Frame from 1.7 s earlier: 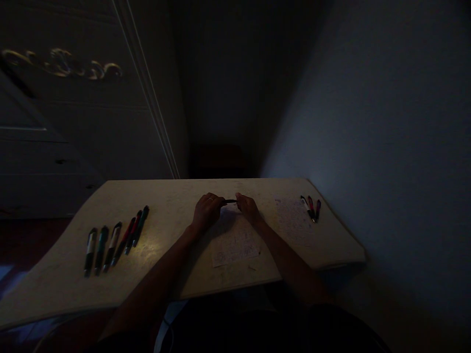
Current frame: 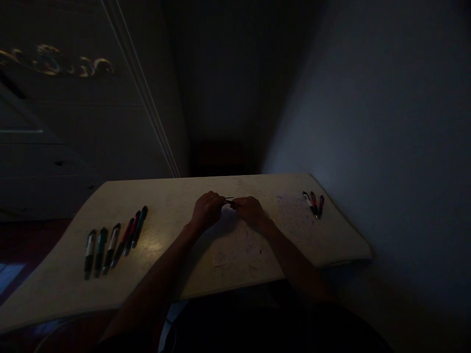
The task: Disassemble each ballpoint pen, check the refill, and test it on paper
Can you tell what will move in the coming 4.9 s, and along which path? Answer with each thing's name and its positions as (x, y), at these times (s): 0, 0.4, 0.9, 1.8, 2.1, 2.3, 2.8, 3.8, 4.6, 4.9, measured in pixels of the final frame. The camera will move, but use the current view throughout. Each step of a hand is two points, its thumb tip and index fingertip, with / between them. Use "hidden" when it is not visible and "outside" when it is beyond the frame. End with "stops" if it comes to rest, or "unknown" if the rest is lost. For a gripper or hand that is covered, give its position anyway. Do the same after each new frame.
dark pen grip section: (228, 202) (229, 201) (225, 201) (230, 199) (226, 200) (226, 199) (229, 202) (238, 212) (232, 208) (232, 209)
left hand: (224, 201)/(224, 204) (223, 197)/(222, 208) (227, 200)/(227, 196) (223, 199)/(224, 201) (221, 199)/(221, 201) (221, 201)/(221, 201) (222, 203)/(225, 204) (228, 211)/(235, 207) (226, 204)/(222, 218) (227, 203)/(223, 218)
right hand: (233, 205)/(229, 207) (232, 202)/(231, 203) (232, 205)/(230, 207) (235, 201)/(233, 203) (230, 204)/(229, 203) (229, 204)/(226, 197) (232, 207)/(227, 209) (242, 219)/(246, 225) (240, 211)/(237, 213) (238, 211)/(238, 213)

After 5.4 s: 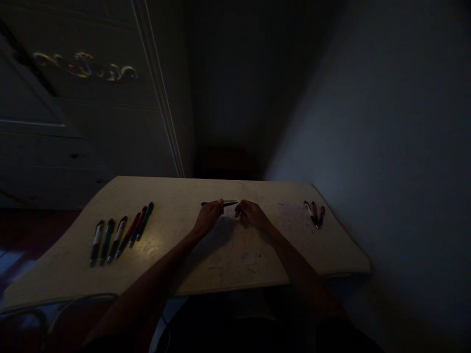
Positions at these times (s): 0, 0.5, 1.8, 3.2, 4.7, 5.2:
left hand: (223, 200)/(221, 215) (227, 203)/(223, 218) (223, 207)/(224, 204) (191, 218)/(195, 213) (218, 212)/(219, 207) (214, 209)/(214, 205)
right hand: (240, 201)/(237, 211) (238, 203)/(238, 208) (247, 203)/(244, 204) (256, 208)/(253, 202) (256, 211)/(255, 206) (256, 211)/(255, 206)

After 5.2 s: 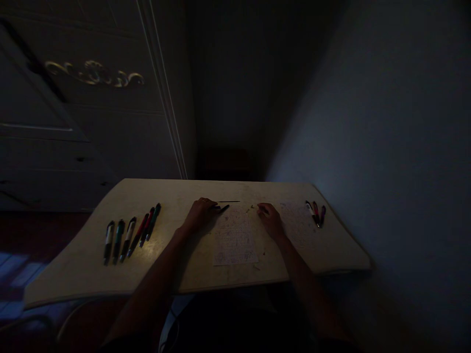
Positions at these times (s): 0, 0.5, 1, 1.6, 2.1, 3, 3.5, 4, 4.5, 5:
thin ink refill: (229, 201) (229, 201) (229, 201) (229, 201) (229, 201) (229, 201) (229, 201) (229, 201) (232, 201) (240, 213)
left hand: (218, 210)/(218, 206) (210, 208)/(212, 203) (219, 212)/(219, 207) (217, 204)/(220, 204) (218, 207)/(221, 207) (213, 207)/(216, 206) (213, 200)/(216, 201) (218, 201)/(219, 203) (218, 202)/(221, 204) (225, 211)/(226, 213)
right hand: (259, 211)/(258, 206) (259, 211)/(257, 206) (259, 212)/(255, 207) (258, 210)/(255, 205) (258, 209)/(254, 204) (255, 213)/(251, 215) (255, 216)/(254, 211) stops

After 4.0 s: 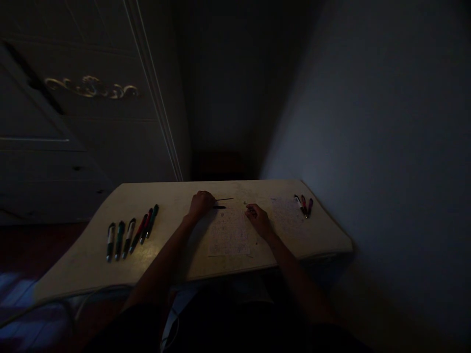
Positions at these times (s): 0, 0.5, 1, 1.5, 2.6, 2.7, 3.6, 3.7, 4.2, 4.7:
thin ink refill: (224, 199) (225, 198) (233, 209) (232, 207) (233, 211) (233, 211) (233, 210) (233, 210) (235, 209) (244, 206)
left hand: (213, 199)/(214, 201) (212, 200)/(215, 202) (219, 207)/(220, 210) (217, 206)/(221, 208) (218, 209)/(221, 211) (219, 209)/(222, 211) (219, 210)/(221, 210) (220, 210)/(222, 210) (225, 212)/(227, 205) (220, 214)/(221, 214)

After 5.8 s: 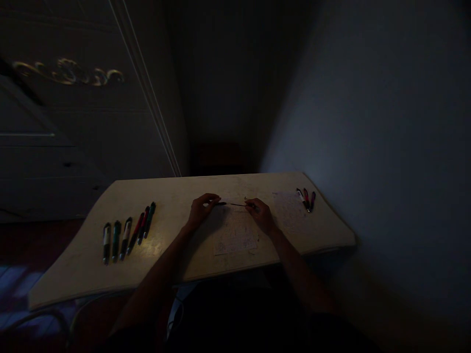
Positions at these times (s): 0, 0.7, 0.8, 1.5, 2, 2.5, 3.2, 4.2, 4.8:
blue pen barrel: (196, 205) (196, 205) (196, 205) (196, 205) (196, 205) (196, 205) (196, 205) (202, 202) (196, 193)
left hand: (219, 199)/(219, 199) (223, 204)/(223, 203) (223, 205)/(224, 204) (222, 204)/(222, 199) (225, 206)/(224, 206) (226, 207)/(224, 206) (226, 207)/(224, 207) (209, 206)/(205, 196) (200, 194)/(198, 193)

